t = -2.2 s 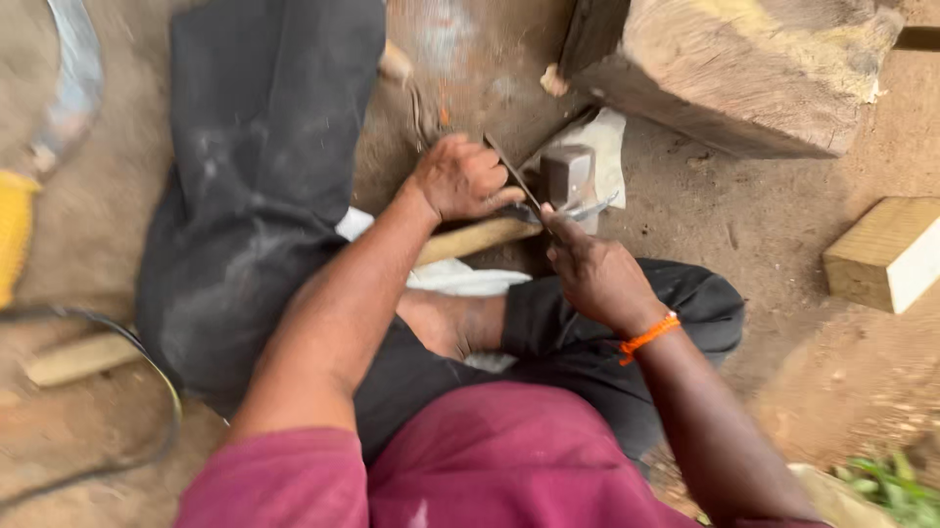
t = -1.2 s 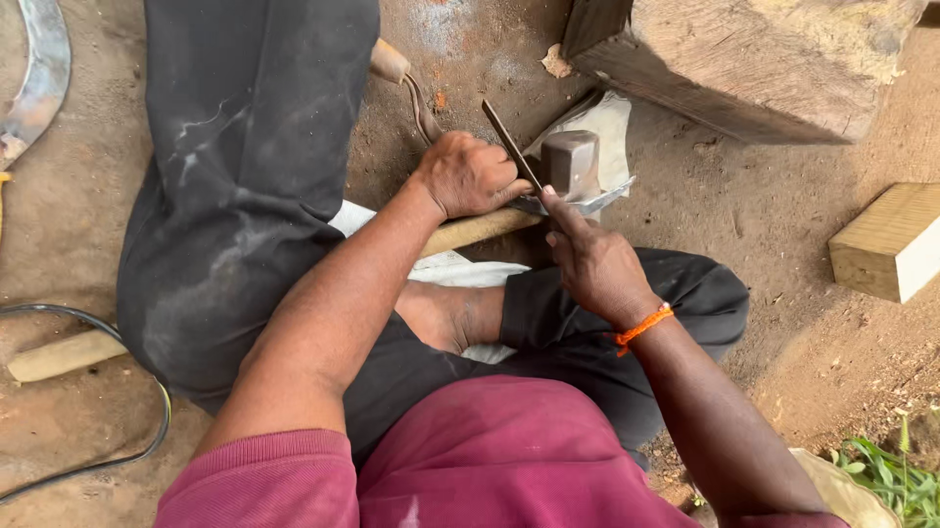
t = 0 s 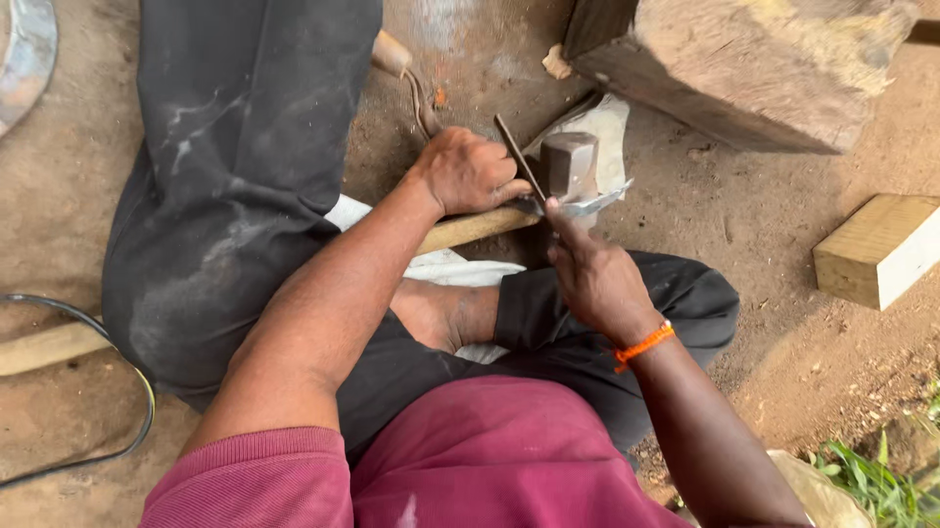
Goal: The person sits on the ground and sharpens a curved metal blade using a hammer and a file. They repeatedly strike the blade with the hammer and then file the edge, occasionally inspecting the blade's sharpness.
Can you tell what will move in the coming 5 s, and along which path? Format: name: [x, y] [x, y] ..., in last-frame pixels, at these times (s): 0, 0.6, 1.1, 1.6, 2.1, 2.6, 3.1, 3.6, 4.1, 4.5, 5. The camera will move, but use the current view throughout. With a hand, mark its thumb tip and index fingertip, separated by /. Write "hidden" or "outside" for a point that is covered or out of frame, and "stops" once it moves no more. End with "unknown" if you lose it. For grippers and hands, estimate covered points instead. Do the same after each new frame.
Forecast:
metal hand file: [536, 189] [574, 252] [547, 187] [536, 188] [541, 209] [567, 236] [566, 220] [563, 234] [578, 237] [579, 240] [540, 184]
sickle with wooden handle: [488, 192] [501, 192] [492, 172] [487, 186] [486, 189] [496, 182] [506, 184] [482, 190] [506, 186] [506, 182] [491, 185]
right hand: [573, 273]/[572, 228] [586, 295]/[584, 244] [562, 259]/[561, 208] [561, 261]/[561, 209] [560, 272]/[559, 217] [578, 285]/[576, 230] [570, 269]/[570, 217] [580, 291]/[578, 235] [588, 288]/[585, 236] [587, 289]/[583, 238] [564, 258]/[560, 209]

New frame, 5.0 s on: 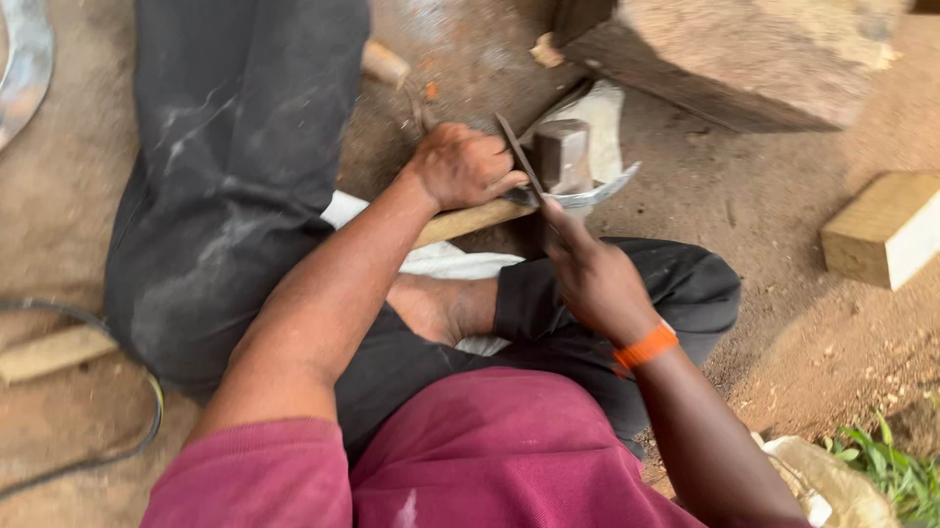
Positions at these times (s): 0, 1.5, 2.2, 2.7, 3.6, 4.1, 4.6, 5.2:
metal hand file: [536, 188] [550, 231] [509, 158] [538, 216] [551, 194] [536, 196] [564, 242] [525, 189]
right hand: [561, 262]/[557, 213] [565, 284]/[559, 226] [533, 226]/[531, 171] [565, 279]/[562, 226] [570, 256]/[572, 208] [561, 269]/[558, 216] [574, 278]/[571, 229] [557, 262]/[554, 213]

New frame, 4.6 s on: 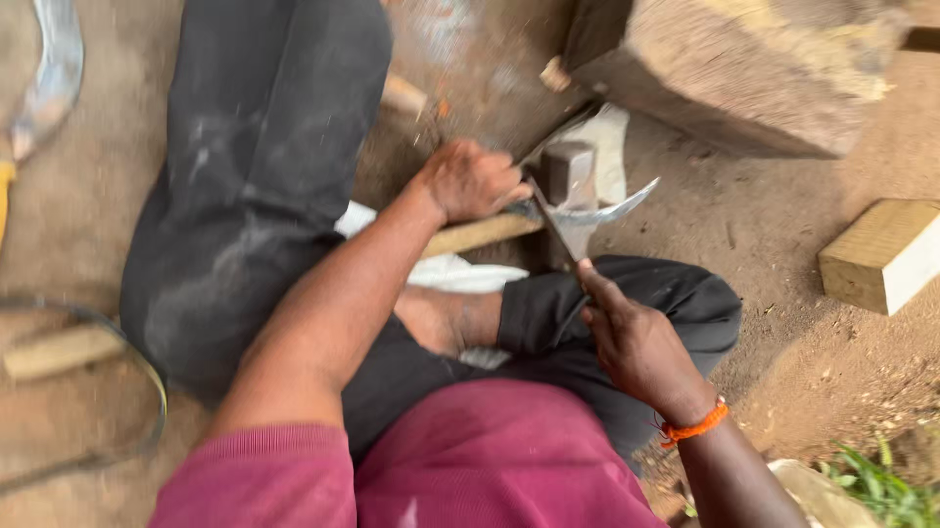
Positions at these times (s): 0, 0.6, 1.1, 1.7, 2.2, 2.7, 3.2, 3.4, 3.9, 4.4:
metal hand file: [567, 252] [528, 200] [527, 200] [561, 235] [533, 193] [514, 165] [516, 176] [559, 229] [527, 186] [503, 159]
left hand: [522, 189]/[491, 181] [522, 185]/[496, 179] [517, 180]/[493, 175] [514, 188]/[488, 181] [515, 184]/[492, 180] [515, 180]/[486, 175] [516, 179]/[487, 173] [517, 184]/[486, 179] [514, 181]/[488, 174] [508, 177]/[489, 173]
right hand: [577, 287]/[574, 239] [560, 272]/[557, 224] [547, 262]/[546, 210] [566, 280]/[564, 228] [556, 262]/[553, 215] [538, 238]/[535, 186] [543, 247]/[542, 199] [564, 277]/[563, 230] [548, 257]/[548, 205] [523, 227]/[521, 169]

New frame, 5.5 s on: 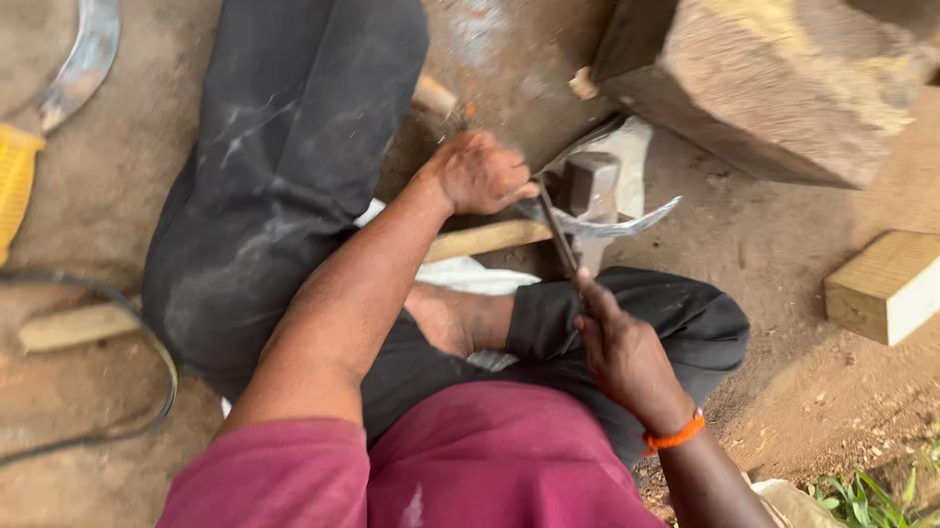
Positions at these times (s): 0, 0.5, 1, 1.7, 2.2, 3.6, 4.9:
metal hand file: [567, 257] [557, 221] [532, 204] [653, 199] [650, 216] [596, 243] [637, 201]
sickle with wooden handle: [526, 205] [527, 196] [515, 214] [477, 172] [477, 172] [519, 199] [516, 194]
left hand: [522, 198]/[496, 189] [527, 192]/[501, 184] [523, 191]/[501, 184] [167, 212]/[97, 217] [563, 307]/[557, 287] [542, 187]/[507, 177] [517, 209]/[490, 172]
right hand: [573, 296]/[575, 247] [560, 278]/[560, 227] [547, 261]/[549, 209] [617, 252]/[634, 217] [613, 269]/[634, 230] [617, 310]/[615, 255] [630, 297]/[651, 245]

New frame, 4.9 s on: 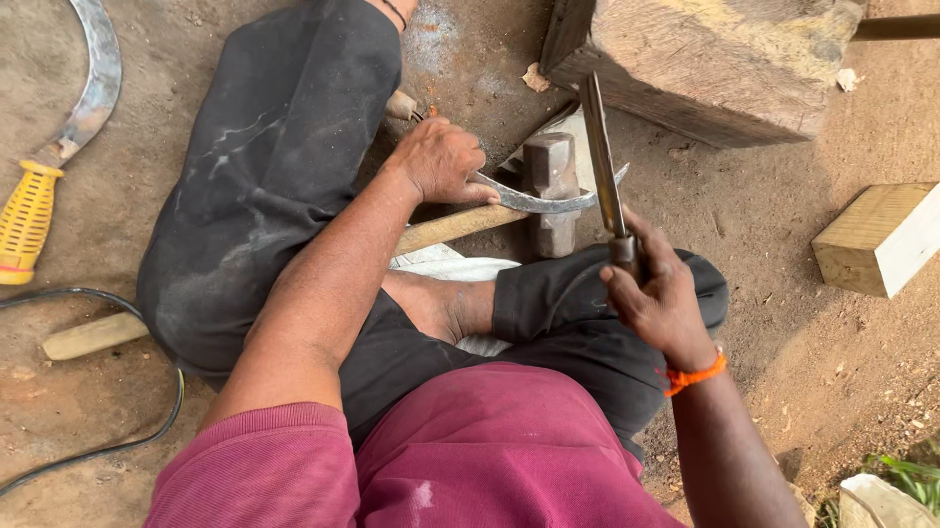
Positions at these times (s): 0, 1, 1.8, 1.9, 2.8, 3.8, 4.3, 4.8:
metal hand file: [607, 183] [523, 200] [526, 212] [485, 176] [490, 167] [489, 169] [525, 224] [536, 218]
left hand: [494, 205]/[465, 172] [489, 166]/[451, 153] [485, 173]/[453, 164] [485, 169]/[457, 164] [489, 171]/[458, 166] stops
right hand: [611, 279]/[625, 226] [535, 244]/[531, 202] [538, 266]/[534, 221] [518, 239]/[513, 194] [526, 237]/[521, 193] [516, 229]/[510, 182] [539, 267]/[534, 217] [542, 261]/[537, 209]

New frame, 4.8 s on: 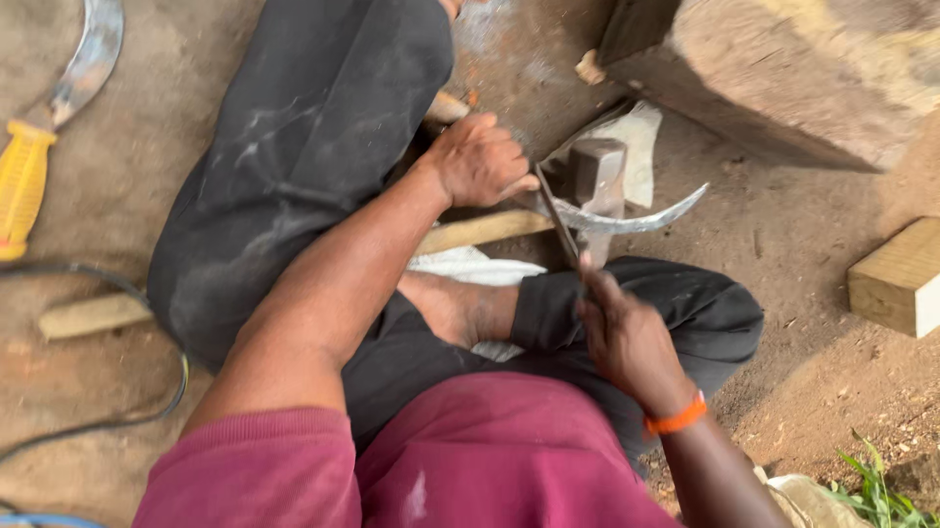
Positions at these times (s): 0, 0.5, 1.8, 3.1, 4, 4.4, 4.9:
metal hand file: [570, 246] [568, 241] [544, 200] [549, 216] [562, 215] [547, 206] [570, 253]
right hand: [571, 291]/[573, 238] [586, 292]/[580, 241] [561, 267]/[561, 221] [574, 286]/[571, 237] [581, 281]/[583, 241] [565, 269]/[562, 216] [607, 336]/[610, 288]

